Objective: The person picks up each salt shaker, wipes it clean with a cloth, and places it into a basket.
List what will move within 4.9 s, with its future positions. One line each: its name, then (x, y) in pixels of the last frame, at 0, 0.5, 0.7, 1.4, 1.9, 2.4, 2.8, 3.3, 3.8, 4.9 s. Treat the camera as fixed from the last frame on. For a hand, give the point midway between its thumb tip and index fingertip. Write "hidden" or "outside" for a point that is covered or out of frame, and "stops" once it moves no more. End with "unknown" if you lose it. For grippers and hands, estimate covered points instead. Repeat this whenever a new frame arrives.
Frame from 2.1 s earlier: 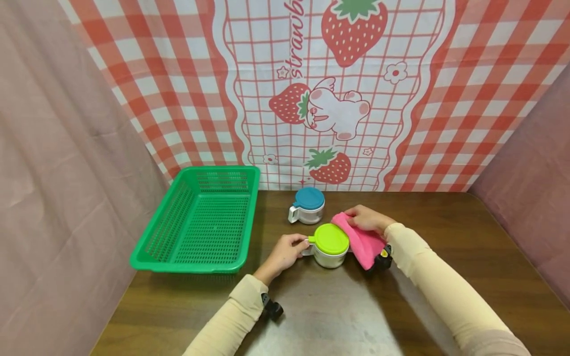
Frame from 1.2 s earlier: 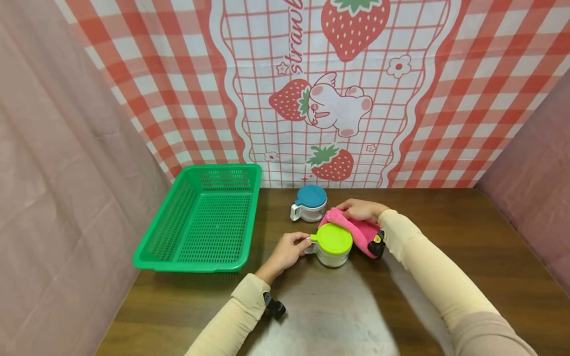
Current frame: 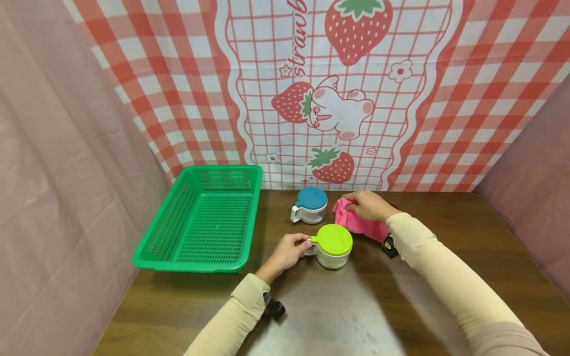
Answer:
pink cloth: (359, 222) (356, 231) (357, 232) (375, 235) (357, 230) (363, 234) (370, 239) (376, 248) (384, 258) (377, 254)
right hand: (349, 202) (340, 208) (340, 211) (357, 218) (338, 212) (341, 218) (350, 222) (356, 226) (365, 236) (377, 244)

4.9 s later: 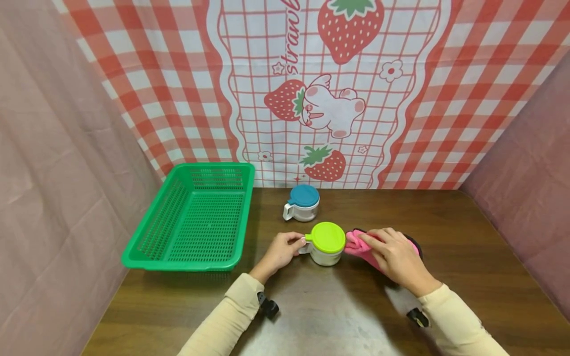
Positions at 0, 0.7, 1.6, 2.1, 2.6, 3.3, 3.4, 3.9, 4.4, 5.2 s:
pink cloth: (369, 250) (371, 240) (359, 231) (345, 239) (342, 242) (357, 233) (357, 233) (342, 239) (348, 234) (355, 245)
right hand: (368, 241) (373, 225) (355, 218) (341, 232) (338, 238) (350, 229) (349, 230) (334, 235) (334, 224) (339, 228)

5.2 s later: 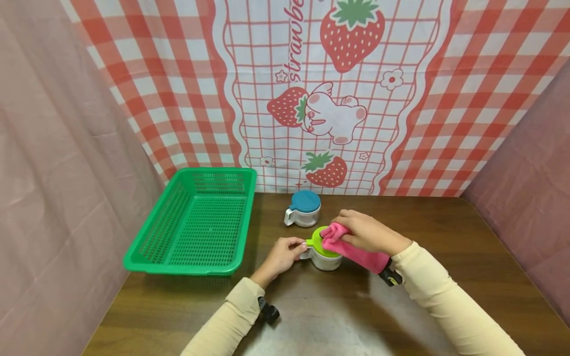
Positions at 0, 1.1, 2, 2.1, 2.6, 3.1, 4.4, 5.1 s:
right hand: (340, 233) (337, 233) (349, 234) (353, 232) (345, 233) (335, 244) (336, 225) (348, 234)

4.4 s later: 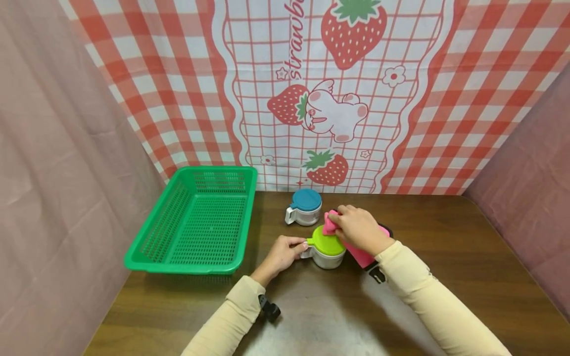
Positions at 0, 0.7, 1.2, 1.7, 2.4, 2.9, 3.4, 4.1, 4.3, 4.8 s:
pink cloth: (354, 247) (363, 253) (360, 264) (351, 264) (350, 253) (362, 255) (357, 262) (344, 252) (345, 251) (355, 247)
right hand: (337, 224) (349, 233) (342, 243) (327, 247) (330, 231) (344, 234) (336, 244) (323, 234) (326, 229) (337, 223)

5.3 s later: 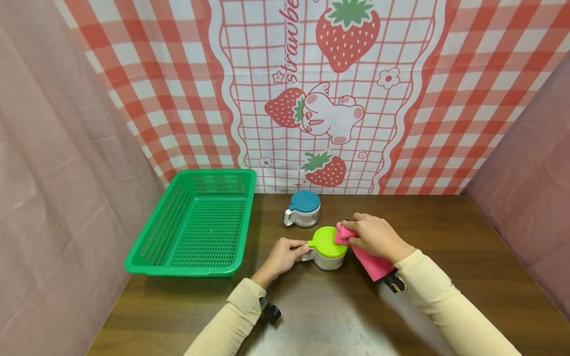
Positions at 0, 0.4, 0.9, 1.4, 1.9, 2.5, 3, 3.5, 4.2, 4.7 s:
salt shaker with lime green lid: (330, 249) (328, 249) (329, 249) (329, 249) (330, 249) (327, 249) (325, 239) (306, 212) (260, 183) (236, 176)
pink cloth: (368, 257) (373, 266) (377, 269) (382, 271) (388, 273) (394, 276) (396, 277) stops
left hand: (314, 246) (316, 245) (315, 245) (315, 246) (316, 246) (313, 247) (309, 238) (290, 213) (246, 185) (224, 179)
right hand: (350, 232) (355, 242) (359, 245) (366, 245) (373, 248) (378, 250) stops

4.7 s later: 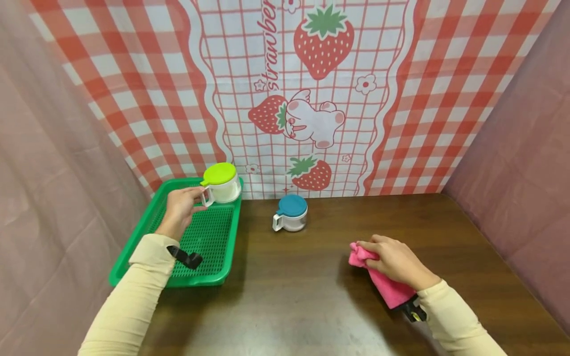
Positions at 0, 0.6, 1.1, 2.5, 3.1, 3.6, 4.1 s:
salt shaker with lime green lid: (222, 183) (204, 191) (193, 197) hidden (186, 206) stops
left hand: (210, 186) (194, 193) (187, 200) unknown

